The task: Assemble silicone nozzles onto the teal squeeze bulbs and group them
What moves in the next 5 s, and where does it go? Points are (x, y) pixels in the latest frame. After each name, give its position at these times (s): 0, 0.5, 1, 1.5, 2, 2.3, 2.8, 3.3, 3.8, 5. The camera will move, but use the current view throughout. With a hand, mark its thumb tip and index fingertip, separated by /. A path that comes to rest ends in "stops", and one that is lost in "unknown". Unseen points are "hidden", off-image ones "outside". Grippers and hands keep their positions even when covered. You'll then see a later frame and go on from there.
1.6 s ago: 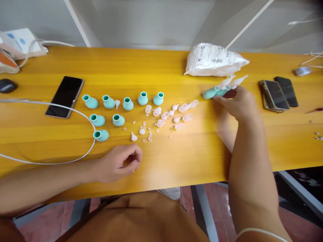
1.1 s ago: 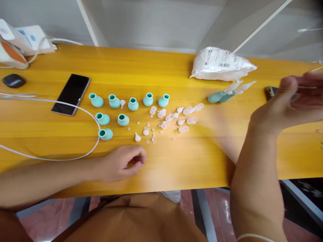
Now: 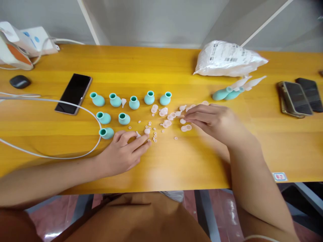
white cone nozzle tip: (183, 121) (184, 117) (157, 143) (151, 155) (149, 155) (150, 152) (155, 141) (156, 140) (156, 142) (151, 150)
left hand: (139, 149)/(151, 144) (143, 157)/(147, 159) (144, 159)/(146, 162) (147, 160)/(146, 158) (149, 163)/(143, 159) (148, 161)/(145, 156) (144, 151)/(153, 144) (142, 150)/(154, 143) (142, 152)/(156, 145) (138, 148)/(148, 138)
right hand: (189, 120)/(184, 123) (190, 118)/(189, 116) (164, 145)/(164, 144) (156, 159)/(157, 156) (155, 159)/(155, 156) (156, 155)/(157, 153) (160, 145)/(164, 143) (161, 144)/(165, 143) (161, 144)/(166, 143) (159, 150)/(156, 150)

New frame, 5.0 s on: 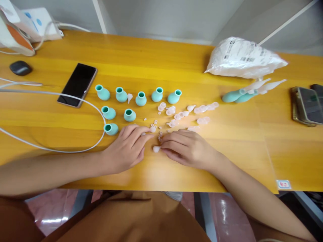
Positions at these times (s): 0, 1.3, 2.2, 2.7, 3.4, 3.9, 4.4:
translucent nozzle connector body: (173, 123) (153, 173) (152, 163) stops
left hand: (142, 145)/(154, 136) (154, 179)/(158, 173) (154, 168)/(157, 162) (155, 169)/(159, 161) (155, 168)/(153, 160) stops
right hand: (165, 149)/(161, 149) (166, 179)/(159, 176) (172, 136)/(170, 135) (162, 165)/(159, 160) (162, 164)/(159, 156) (165, 164)/(157, 158) (164, 166)/(157, 159)

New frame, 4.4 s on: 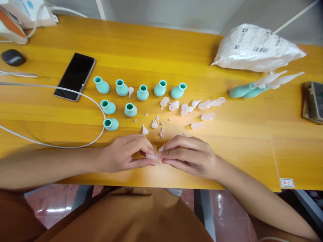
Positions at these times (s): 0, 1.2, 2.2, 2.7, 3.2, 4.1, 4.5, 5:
white cone nozzle tip: (161, 149) (161, 149) (161, 149) (161, 149) (161, 149) (168, 147) (171, 147) (169, 155)
translucent nozzle connector body: (153, 158) (153, 168) (154, 164) (154, 160) (150, 160) (152, 158) (150, 155) (151, 154)
teal squeeze bulb: (178, 91) (178, 91) (179, 93) (197, 103) (183, 137) hidden hidden (176, 140)
left hand: (156, 166)/(154, 158) (154, 175)/(162, 168) (155, 169)/(160, 165) (154, 166)/(155, 160) (151, 160)/(158, 161) (152, 159)/(159, 160) (156, 168)/(161, 145) (155, 164)/(154, 152)
right hand: (165, 163)/(159, 156) (224, 105)/(218, 100) (184, 111)/(177, 99) (202, 110)/(205, 106) (186, 140)/(185, 138) (168, 151)/(163, 154) (169, 151)/(170, 144) (171, 156)/(169, 153)

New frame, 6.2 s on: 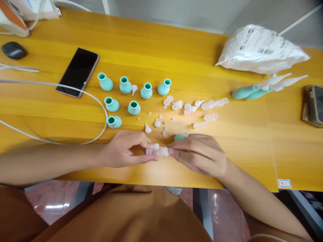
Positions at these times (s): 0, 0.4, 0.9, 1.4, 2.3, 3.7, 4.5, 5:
white cone nozzle tip: (166, 152) (164, 154) (164, 156) (163, 158) hidden (150, 151) (146, 151) (146, 150)
translucent nozzle connector body: (154, 151) (154, 152) (153, 154) (153, 156) (156, 155) (162, 152) (161, 148) (160, 148)
teal squeeze bulb: (180, 138) (180, 138) (180, 138) (180, 138) (184, 140) (184, 148) (180, 145) (180, 144)
left hand: (158, 160)/(149, 152) (157, 160)/(146, 154) (156, 162)/(145, 157) (156, 166)/(144, 160) (159, 159)/(161, 153) (158, 159)/(152, 151) (158, 158)/(147, 153) (157, 155)/(145, 153)
right hand: (174, 152)/(169, 154) (176, 156)/(169, 157) (172, 158)/(169, 159) (173, 162)/(165, 160) (182, 146)/(182, 137) (177, 165)/(175, 143) (187, 148)/(183, 150) (186, 150)/(182, 156)

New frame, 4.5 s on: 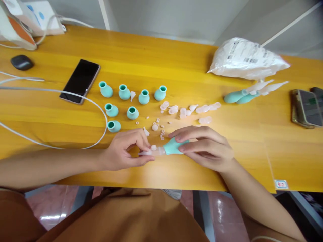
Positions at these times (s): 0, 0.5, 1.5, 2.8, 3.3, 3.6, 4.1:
left hand: (156, 160)/(145, 155) (154, 157)/(143, 155) (153, 154)/(143, 155) (152, 156)/(143, 157) (152, 158)/(142, 159) stops
right hand: (182, 150)/(178, 151) (181, 152)/(177, 157) (176, 153)/(172, 144) (173, 161)/(169, 142) (173, 160)/(168, 139) (171, 159)/(166, 139) (172, 160)/(166, 140)

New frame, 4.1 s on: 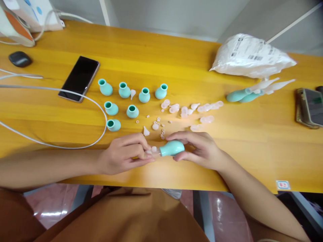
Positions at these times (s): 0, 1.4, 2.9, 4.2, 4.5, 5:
translucent nozzle connector body: (155, 153) hidden (250, 88) stops
teal squeeze bulb: (173, 149) hidden (230, 97) stops
white cone nozzle tip: hidden hidden hidden (220, 96) (195, 121) (155, 165)
left hand: (152, 159)/(143, 161) (152, 157)/(154, 151) (151, 155)/(152, 160) (147, 151)/(158, 155) (149, 154)/(158, 155) (156, 166)/(159, 165)

